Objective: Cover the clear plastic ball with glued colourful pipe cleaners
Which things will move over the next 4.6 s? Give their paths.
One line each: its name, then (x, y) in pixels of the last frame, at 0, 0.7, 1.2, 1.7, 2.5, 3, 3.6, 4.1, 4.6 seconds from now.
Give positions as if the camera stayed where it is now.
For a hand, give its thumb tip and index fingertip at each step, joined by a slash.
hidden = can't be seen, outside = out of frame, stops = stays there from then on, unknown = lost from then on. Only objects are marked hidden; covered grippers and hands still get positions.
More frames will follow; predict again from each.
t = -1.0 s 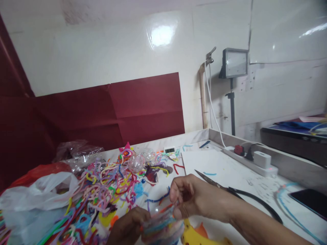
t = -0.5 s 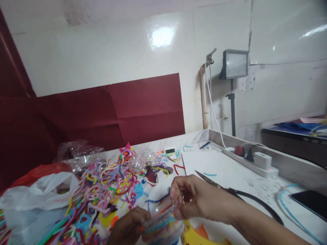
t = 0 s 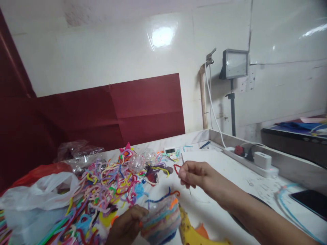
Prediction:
clear plastic ball wrapped in pipe cleaners: (150, 208) (138, 192) (135, 191) (136, 190) (143, 199) (147, 210) (147, 214) stops
right hand: (179, 175)/(182, 181) (176, 191)/(169, 191) (178, 189)/(170, 188) (163, 207)/(159, 213) (158, 228)/(155, 228) (154, 198)/(149, 204) (154, 198)/(152, 210) (152, 197)/(150, 208) (152, 200)/(155, 209)

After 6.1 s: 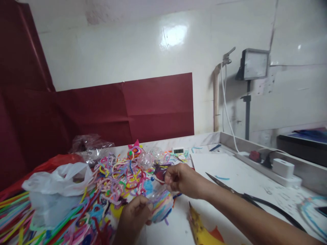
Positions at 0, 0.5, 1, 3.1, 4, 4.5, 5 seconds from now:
clear plastic ball wrapped in pipe cleaners: (160, 206) (161, 205) (162, 206) (164, 213) (163, 215) (162, 216) (158, 216)
left hand: (155, 203)/(149, 212) (153, 202)/(148, 210) (153, 204)/(148, 211) (157, 208)/(151, 216) (158, 210)/(152, 216) (157, 214)/(152, 220) (157, 215)/(150, 220)
right hand: (175, 188)/(168, 187) (172, 188)/(169, 186) (172, 194)/(172, 187) (176, 196)/(168, 194) (165, 211)/(165, 217) (162, 216)/(167, 223) (162, 213)/(163, 217)

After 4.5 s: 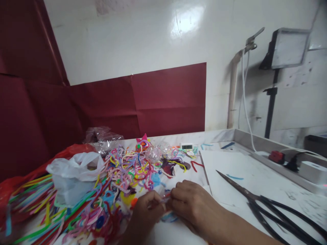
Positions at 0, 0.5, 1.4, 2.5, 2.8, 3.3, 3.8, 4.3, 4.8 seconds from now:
clear plastic ball wrapped in pipe cleaners: (169, 208) (166, 207) (171, 208) (172, 211) (170, 210) (172, 208) (172, 203) (169, 200) (167, 197)
left hand: (164, 205)/(160, 210) (165, 206)/(158, 210) (164, 206)/(161, 210) (166, 200)/(168, 206) (166, 201)/(163, 209) (166, 198)/(161, 207) (163, 195)/(159, 204) (163, 199)/(168, 196) (157, 198)/(159, 209)
right hand: (170, 208)/(174, 214) (169, 204)/(171, 208) (178, 201)/(169, 196) (181, 203)/(171, 197) (177, 201)/(166, 194) (177, 196)/(175, 197) (180, 197)/(174, 189) (180, 197)/(169, 194) (169, 204)/(163, 187)

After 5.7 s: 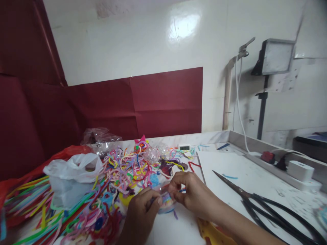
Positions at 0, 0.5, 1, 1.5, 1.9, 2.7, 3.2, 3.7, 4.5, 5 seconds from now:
clear plastic ball wrapped in pipe cleaners: (166, 198) (167, 196) (169, 199) (170, 200) (172, 200) (173, 202) (180, 212) (183, 216) (191, 221) (196, 223)
right hand: (175, 194)/(171, 196) (171, 196)/(168, 195) (178, 198)/(170, 204) (176, 196)/(172, 199) (179, 194)/(179, 198) (180, 194)/(182, 197) (181, 198)/(183, 202) (190, 197)/(189, 202) (194, 207)/(189, 209) (201, 211)/(191, 210)

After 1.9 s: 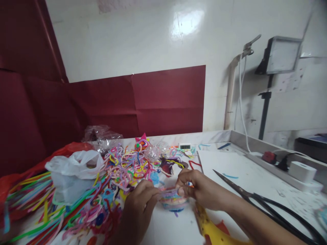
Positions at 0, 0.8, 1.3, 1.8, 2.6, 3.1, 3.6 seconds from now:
clear plastic ball wrapped in pipe cleaners: (173, 198) (174, 200) (181, 210) (183, 214) (191, 219) (197, 221) (195, 225)
left hand: (156, 192)/(162, 199) (156, 193)/(162, 198) (162, 199)/(164, 207) (172, 205)/(172, 200) (179, 228)/(192, 208) unknown
right hand: (180, 192)/(179, 196) (181, 192)/(182, 195) (182, 196)/(184, 200) (191, 195)/(190, 200) (195, 205)/(190, 207) (202, 209)/(192, 207) (198, 217)/(189, 207)

